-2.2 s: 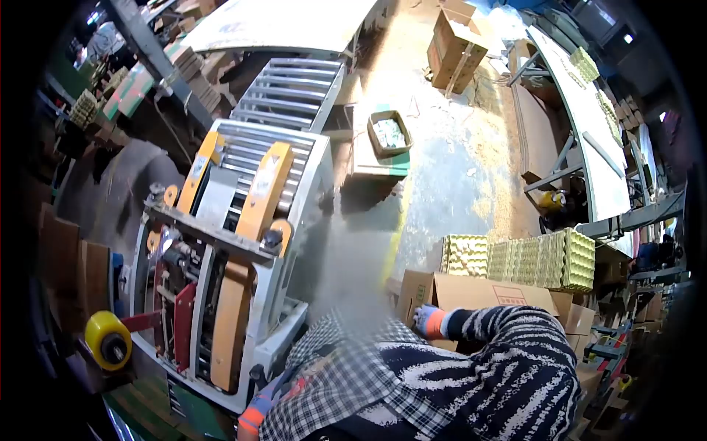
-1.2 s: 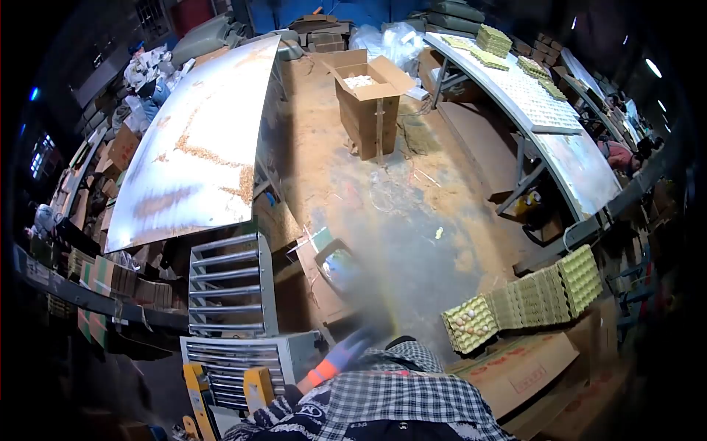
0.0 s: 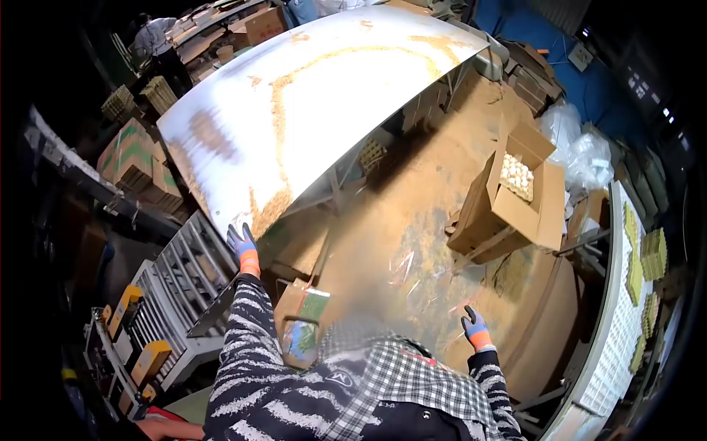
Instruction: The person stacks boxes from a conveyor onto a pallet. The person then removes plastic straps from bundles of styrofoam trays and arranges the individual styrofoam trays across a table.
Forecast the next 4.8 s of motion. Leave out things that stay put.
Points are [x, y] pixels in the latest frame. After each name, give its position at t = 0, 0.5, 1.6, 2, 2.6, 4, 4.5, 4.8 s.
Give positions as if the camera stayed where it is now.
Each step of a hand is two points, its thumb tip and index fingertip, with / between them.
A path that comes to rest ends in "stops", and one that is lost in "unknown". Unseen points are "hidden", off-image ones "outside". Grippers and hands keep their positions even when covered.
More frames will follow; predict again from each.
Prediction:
left hand: [245, 225]/[230, 223] [301, 157]/[286, 157] [322, 99]/[305, 101] [350, 61]/[335, 59] [481, 44]/[481, 44] [407, 65]/[393, 57] [390, 95]/[376, 90] [377, 80]/[362, 71]
right hand: [460, 319]/[464, 307] [470, 285]/[469, 282] [448, 87]/[446, 80] [423, 64]/[416, 60] [493, 59]/[496, 55] [427, 6]/outside outside outside

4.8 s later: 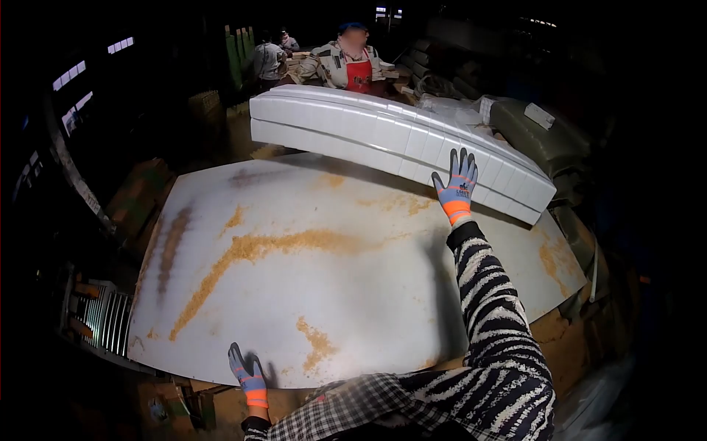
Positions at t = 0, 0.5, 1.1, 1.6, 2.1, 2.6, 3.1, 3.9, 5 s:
long stack of white styrofoam trays: [403, 141] [385, 178] [347, 189] [288, 270] [249, 295] [231, 305] [178, 310] [176, 309] [193, 317]
bunch of gray plastic straps: [403, 149] [380, 212] [350, 252] [363, 323] [244, 365] [228, 328] [153, 331] [144, 332] [208, 341]
left hand: [254, 361]/[234, 345] [270, 352]/[252, 333] [223, 319]/[204, 301] [218, 318]/[224, 288] [220, 311]/[224, 285] [212, 306]/[216, 283] [174, 325]/[159, 285] [194, 324]/[185, 302] [213, 381]/[189, 342]
right hand: [434, 175]/[454, 149] [367, 220]/[362, 200] [346, 260]/[347, 258] [373, 325]/[372, 320] [203, 380]/[213, 376] [182, 378]/[200, 378] [147, 344]/[160, 344] [149, 341]/[152, 336] [220, 331]/[219, 335]

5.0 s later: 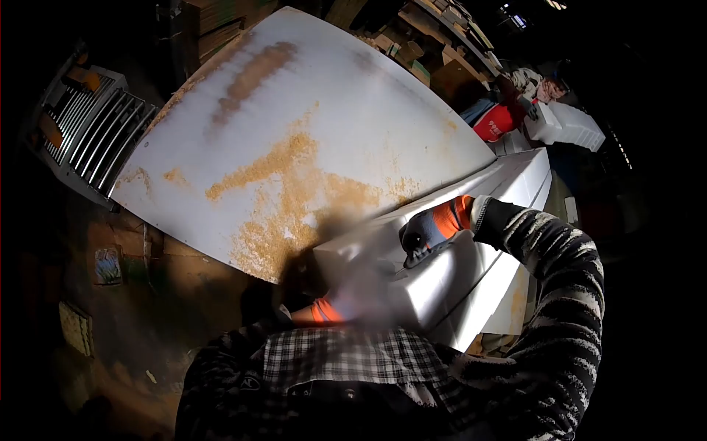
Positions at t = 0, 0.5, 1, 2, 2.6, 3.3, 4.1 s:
long stack of white styrofoam trays: [458, 243] [454, 251] [462, 269] [493, 250] [514, 241] [510, 247] [508, 224]
bunch of gray plastic straps: [411, 260] [414, 278] [417, 265] [463, 289] [490, 276] [479, 278] [489, 220]
left hand: [380, 306]/[371, 250] [395, 284]/[398, 268] [399, 279]/[399, 240] [395, 252]/[401, 243] [439, 258]/[456, 233] [452, 227]/[474, 214] [455, 191]/[472, 183]
right hand: [419, 251]/[406, 252] [427, 262]/[430, 260] [429, 255]/[433, 252] [412, 244]/[425, 242] [488, 252]/[495, 253] [493, 282]/[489, 271] [441, 236]/[452, 225]

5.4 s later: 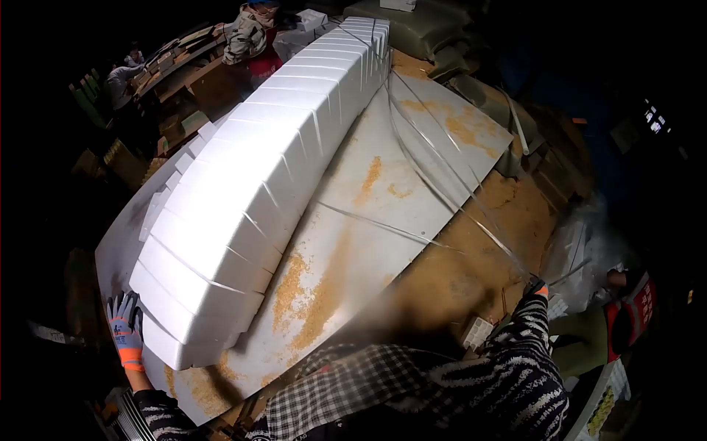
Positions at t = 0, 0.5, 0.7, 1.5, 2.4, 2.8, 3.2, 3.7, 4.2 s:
long stack of white styrofoam trays: [265, 160] [273, 116] stops
bunch of gray plastic straps: [458, 193] [468, 188] [462, 207] [446, 126] [440, 143] [446, 108] [449, 26] [411, 83] [497, 66]
left hand: [134, 312]/[132, 296] [285, 285]/[279, 251] [360, 225]/[334, 219] [454, 154]/[451, 149] [377, 157]/[366, 156] [461, 127]/[459, 123] [433, 114]/[428, 98] [463, 38]/outside [500, 82]/[447, 60]
right hand: [529, 289]/[529, 292] [550, 306]/[548, 308] [558, 279]/[556, 281] [448, 109]/[446, 110] [435, 162]/[429, 158] [426, 115]/[419, 118] outside [426, 76]/[403, 75] outside

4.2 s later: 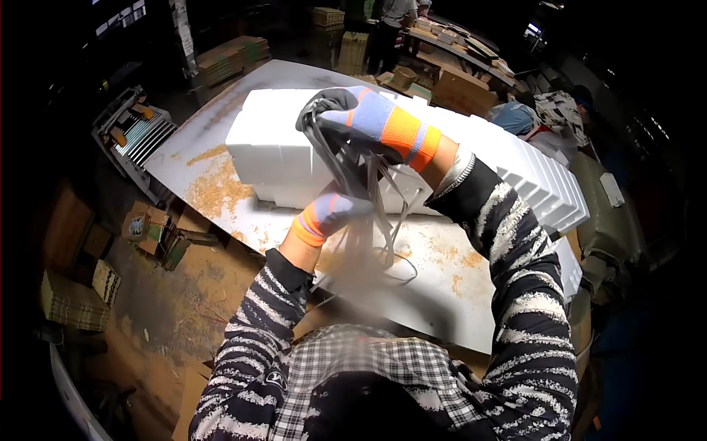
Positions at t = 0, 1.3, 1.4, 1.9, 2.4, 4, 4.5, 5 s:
bunch of gray plastic straps: [353, 176] [331, 266] [325, 267] [260, 264] [263, 299] hidden hidden hidden
white styrofoam egg tray: hidden hidden hidden hidden hidden [250, 157] [186, 178] [175, 173]
left hand: [366, 196]/[375, 168] [305, 281]/[300, 254] [289, 272]/[263, 243] [254, 251]/[254, 246] [260, 302]/[254, 294] [165, 331]/[153, 325] [172, 214]/[159, 196] [153, 187]/[156, 183]
right hand: [317, 122]/[314, 121] [332, 231]/[328, 237] [326, 224]/[324, 233] [288, 279]/[277, 259] [288, 300]/[282, 290] [230, 264]/[225, 262] [188, 205]/[192, 201] [176, 191]/[182, 177]

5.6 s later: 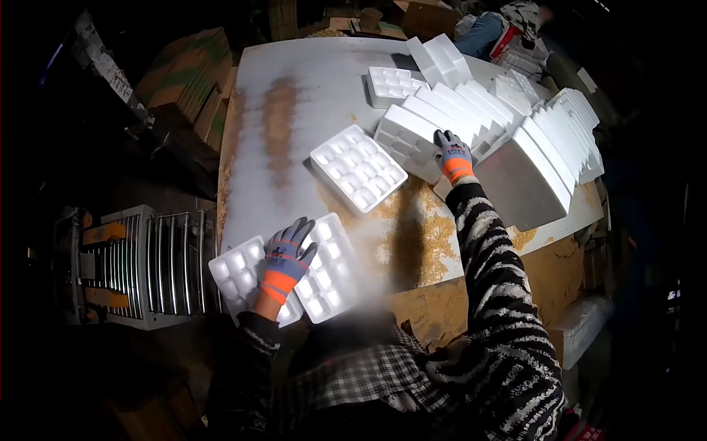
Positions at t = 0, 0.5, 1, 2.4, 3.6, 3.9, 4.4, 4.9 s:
white styrofoam egg tray: [358, 168] [312, 152] [243, 197] stops
white styrofoam egg tray: [409, 143] [385, 127] [303, 186] stops
white styrofoam egg tray: [429, 121] [429, 121] [429, 121] [230, 118] [239, 128] stops
white styrofoam egg tray: [444, 110] [444, 110] [444, 110] [303, 103] [293, 119] stops
white styrofoam egg tray: [392, 85] [392, 85] [392, 85] [392, 85] [375, 120] [366, 118] [363, 124] [363, 124]
white styrofoam egg tray: hidden hidden [445, 90] [445, 90] [476, 110] [445, 108] [456, 141] [443, 157]
white styrofoam egg tray: [466, 191] [466, 191] [466, 191] [466, 191] [466, 191] [466, 191] [466, 191] [452, 200]
white styrofoam egg tray: [525, 182] [525, 182] [525, 182] [525, 182] [525, 182] [525, 182] [534, 189] [539, 280]
left hand: [314, 247]/[311, 223] [295, 184]/[288, 174] [231, 212]/[227, 206] [250, 129]/[228, 115] [377, 160]/[380, 138] [368, 151]/[373, 139] [453, 192]/[463, 162] [433, 230]/[422, 218]
right hand: [438, 153]/[438, 131] [423, 132]/[419, 119] [370, 167]/[378, 140] [322, 110]/[331, 101] [471, 100]/[476, 95] [415, 112]/[423, 100] [530, 192]/[552, 161] [539, 297]/[573, 291]

